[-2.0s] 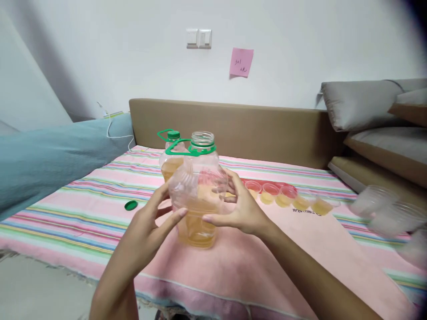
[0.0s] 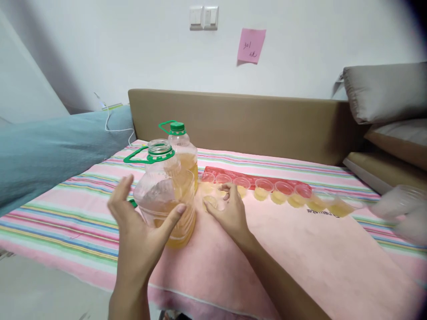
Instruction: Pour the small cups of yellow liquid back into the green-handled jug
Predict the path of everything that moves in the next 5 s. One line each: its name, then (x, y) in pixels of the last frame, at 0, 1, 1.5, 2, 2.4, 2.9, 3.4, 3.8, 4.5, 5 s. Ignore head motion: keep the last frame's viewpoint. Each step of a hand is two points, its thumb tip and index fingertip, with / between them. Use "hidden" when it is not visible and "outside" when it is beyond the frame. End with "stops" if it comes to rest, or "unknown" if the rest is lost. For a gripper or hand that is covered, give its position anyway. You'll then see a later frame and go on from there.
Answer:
small clear plastic cup: (215, 200) (323, 237) (324, 237) (321, 237) (349, 236) (351, 228) (340, 224) (341, 223) (335, 225) (328, 225)
small clear plastic cup: (223, 182) (221, 180) (224, 180) (282, 227) (300, 225) (299, 231) stops
left hand: (178, 203)/(128, 174) (225, 186)/(224, 167) (226, 183)/(226, 161) (290, 235)/(286, 197) (317, 241)/(310, 203) (317, 248)/(283, 201) (313, 262)/(290, 212) (308, 259)/(288, 213) stops
right hand: (208, 202)/(221, 188) (328, 240)/(337, 219) (330, 240)/(333, 218) (323, 236)/(323, 221) (352, 231)/(349, 220) (343, 231)/(343, 210) (331, 230)/(329, 204) (330, 229)/(326, 200) (330, 234)/(318, 204) (335, 234)/(310, 204)

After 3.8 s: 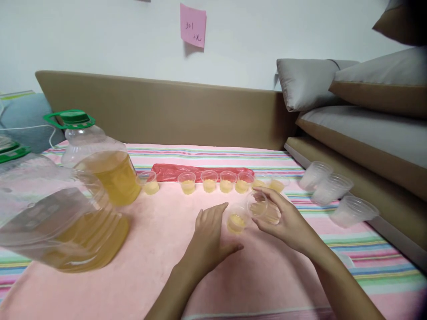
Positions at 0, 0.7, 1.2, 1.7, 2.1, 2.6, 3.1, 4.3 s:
small clear plastic cup: (263, 209) (260, 212) (254, 213) (249, 216) (248, 215) (249, 211) (249, 204) (249, 202)
left hand: (241, 247)/(228, 206) (241, 249)/(229, 208) (243, 248)/(227, 207) (239, 247)/(226, 210) (258, 233)/(233, 192) (253, 223)/(238, 196) (248, 221)/(235, 197) (247, 219)/(234, 197)
right hand: (255, 217)/(253, 189) (257, 220)/(247, 194) (260, 219)/(241, 196) (261, 216)/(235, 202) (258, 215)/(230, 198) (255, 214)/(233, 192) (283, 195)/(284, 183) (266, 200)/(266, 186)

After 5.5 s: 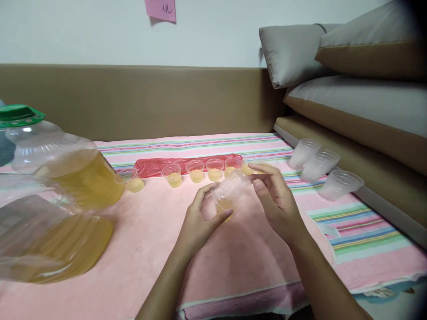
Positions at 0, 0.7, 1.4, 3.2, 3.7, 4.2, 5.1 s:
small clear plastic cup: (233, 189) (236, 192) (245, 184) hidden (342, 182) hidden hidden
left hand: (231, 208)/(217, 185) (233, 210)/(211, 176) (224, 201)/(205, 173) (193, 193)/(194, 183) (194, 193)/(195, 183) (158, 186)/(138, 189) unknown
right hand: (253, 182)/(245, 173) (246, 192)/(246, 167) (243, 192)/(246, 173) unknown

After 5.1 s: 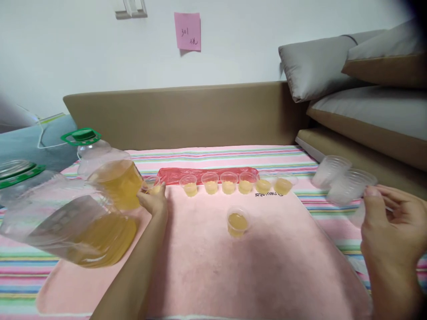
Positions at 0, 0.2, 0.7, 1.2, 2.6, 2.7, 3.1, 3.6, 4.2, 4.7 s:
small clear plastic cup: (153, 186) (153, 186) (152, 184) (213, 197) (268, 218) (266, 215) (262, 213) stops
right hand: (363, 194)/(369, 190) (361, 192)/(364, 189) (351, 189)/(348, 184) (223, 240)/(232, 199) (266, 226)/(270, 205) (265, 227)/(269, 206) (264, 225)/(265, 204) (264, 224)/(263, 202) stops

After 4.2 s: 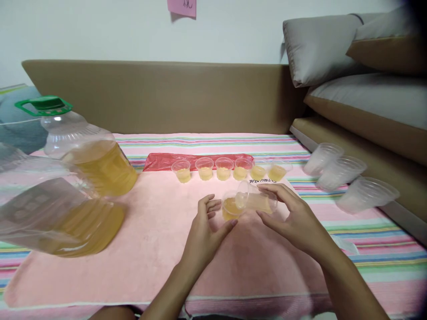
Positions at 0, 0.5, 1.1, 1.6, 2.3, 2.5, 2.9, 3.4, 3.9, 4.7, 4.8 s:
small clear plastic cup: (256, 199) (257, 199) (255, 199) (251, 196) (253, 191) (251, 191) (246, 190) stops
left hand: (235, 219)/(214, 196) (211, 199)/(205, 197) (200, 193)/(200, 196) (225, 184)/(228, 175) (243, 207)/(248, 176) (244, 204)/(246, 175) (247, 201)/(237, 170) (244, 201)/(238, 168) stops
right hand: (260, 209)/(256, 189) (260, 209)/(256, 188) (260, 209)/(254, 186) (259, 206)/(256, 186) (252, 202)/(252, 173) (250, 203)/(254, 171) (250, 202)/(259, 180) (277, 190)/(259, 176) (246, 198)/(252, 180) (261, 194)/(252, 180) (263, 194)/(252, 181)

